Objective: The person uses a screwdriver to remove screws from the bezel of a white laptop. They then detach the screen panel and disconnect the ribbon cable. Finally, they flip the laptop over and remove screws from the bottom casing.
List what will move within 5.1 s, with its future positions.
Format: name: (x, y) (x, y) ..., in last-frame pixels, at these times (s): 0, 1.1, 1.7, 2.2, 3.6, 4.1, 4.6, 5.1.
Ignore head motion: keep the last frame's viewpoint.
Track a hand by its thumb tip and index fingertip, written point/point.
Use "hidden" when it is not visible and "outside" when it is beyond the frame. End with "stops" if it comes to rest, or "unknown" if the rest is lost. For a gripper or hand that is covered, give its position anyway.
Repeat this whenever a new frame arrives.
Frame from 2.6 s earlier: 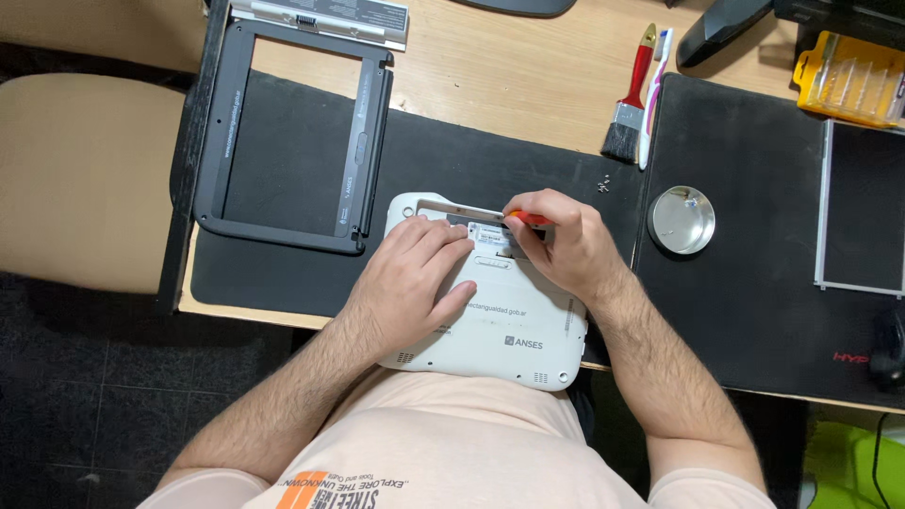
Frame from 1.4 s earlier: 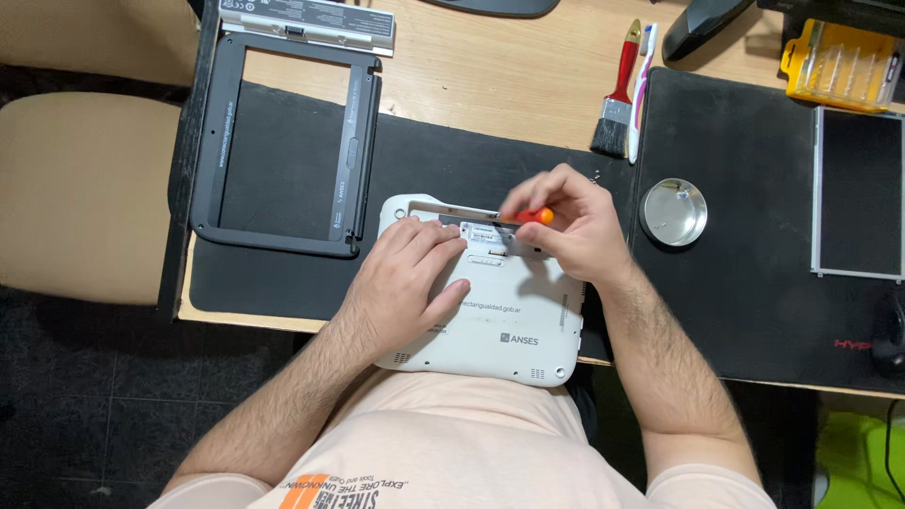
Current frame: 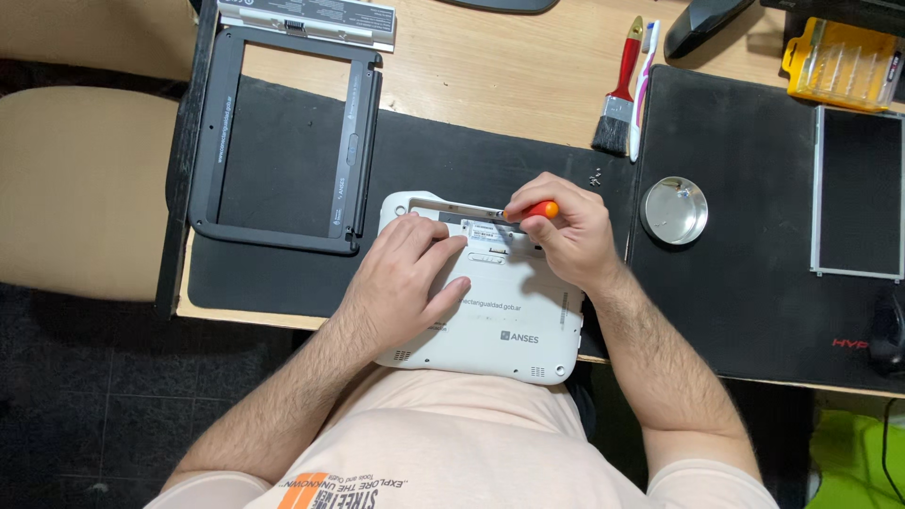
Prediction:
red and orange screwdriver: (534, 211) (522, 208) (521, 207) (530, 198) (517, 207) (520, 210) (527, 203) (695, 180)
right hand: (523, 219)/(508, 209) (529, 204)/(499, 192) (530, 204)/(496, 196) (541, 203)/(506, 171) (521, 208)/(497, 195) (527, 214)/(509, 178) (523, 212)/(508, 194) (653, 196)/(676, 166)

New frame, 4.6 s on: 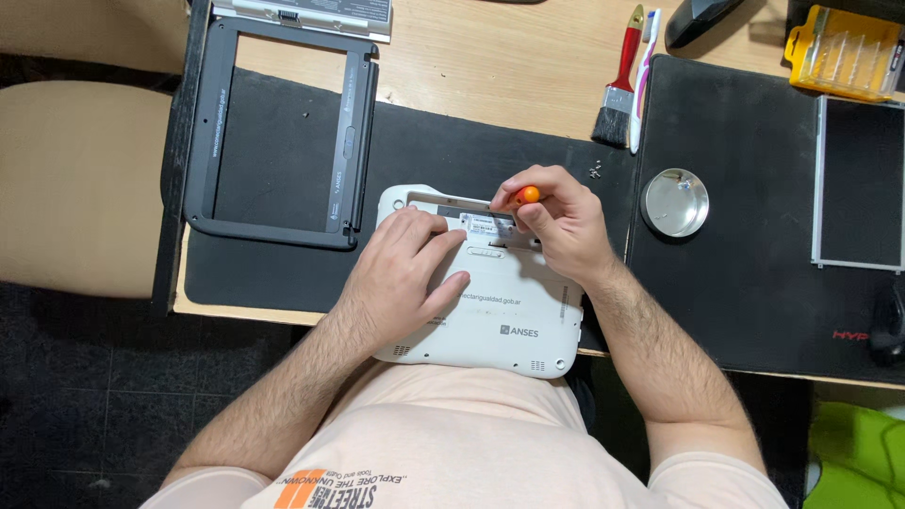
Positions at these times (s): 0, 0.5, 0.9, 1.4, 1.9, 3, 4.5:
red and orange screwdriver: (526, 197) (696, 172) (725, 175) (725, 171) (470, 186) (466, 208) (476, 212)
right hand: (522, 206)/(507, 188) (654, 189)/(677, 158) (688, 188)/(693, 189) (686, 171)/(679, 186) (459, 202)/(458, 160) (472, 214)/(460, 199) (471, 228)/(474, 198)

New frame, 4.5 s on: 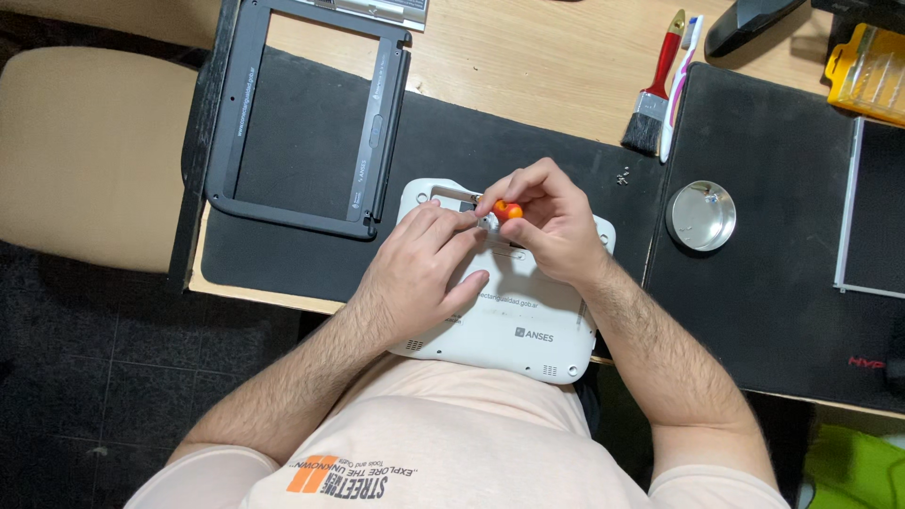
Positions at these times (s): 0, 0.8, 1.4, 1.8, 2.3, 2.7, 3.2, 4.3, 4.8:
red and orange screwdriver: (506, 212) (633, 185) (798, 204) (706, 220) (625, 227) (625, 228) (626, 228) (630, 241) (625, 240)
right hand: (502, 228)/(504, 197) (681, 185)/(663, 157) (774, 194)/(765, 202) (661, 222)/(670, 208) (596, 230)/(641, 202) (597, 229)/(639, 205) (600, 228)/(640, 208) (644, 250)/(644, 208) (656, 237)/(627, 227)

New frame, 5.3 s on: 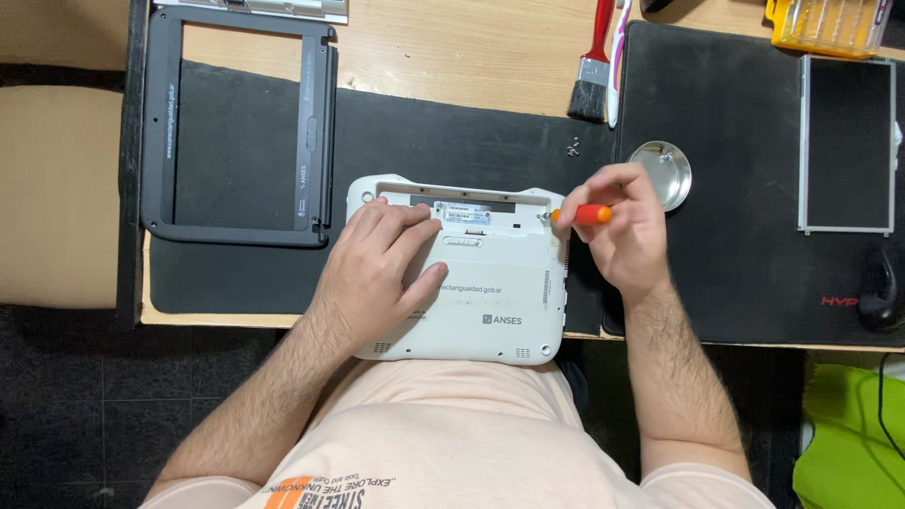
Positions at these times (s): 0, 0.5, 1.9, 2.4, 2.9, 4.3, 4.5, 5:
red and orange screwdriver: (584, 215) (582, 210) (577, 200) (650, 194) (742, 179) (524, 190) (516, 195) (507, 192)
right hand: (626, 213)/(590, 182) (602, 215)/(590, 191) (605, 201)/(570, 179) (708, 199)/(666, 168) (707, 166)/(691, 179) (502, 197)/(514, 177) (508, 202)/(494, 161) (510, 198)/(505, 182)

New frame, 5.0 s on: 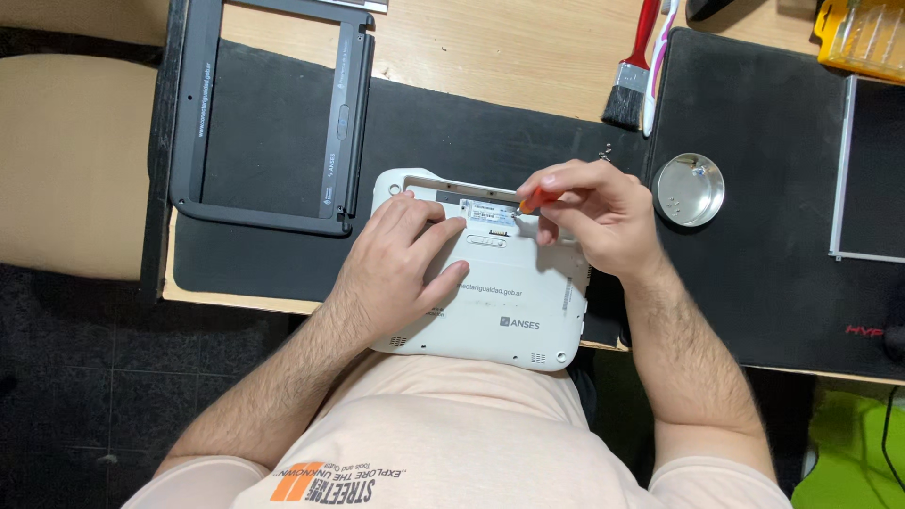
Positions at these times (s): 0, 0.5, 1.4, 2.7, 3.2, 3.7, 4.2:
right hand: (541, 204)/(538, 188) (558, 210)/(563, 179) (569, 181)/(536, 175) (570, 203)/(552, 164) (572, 183)/(535, 179) (573, 179)/(531, 163) (535, 206)/(536, 172)

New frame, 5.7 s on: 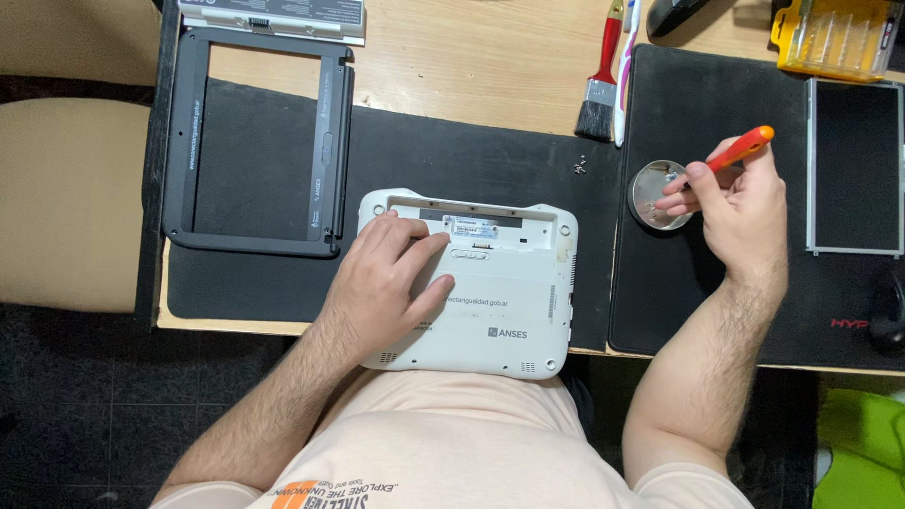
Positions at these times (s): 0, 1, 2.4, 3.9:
red and orange screwdriver: (725, 157) (411, 176) (396, 202) (411, 204)
left hand: (449, 275)/(442, 239) (427, 283)/(422, 260) stops
right hand: (693, 164)/(714, 164) (398, 197)/(393, 153) (398, 205)/(379, 196) (406, 208)/(403, 188)

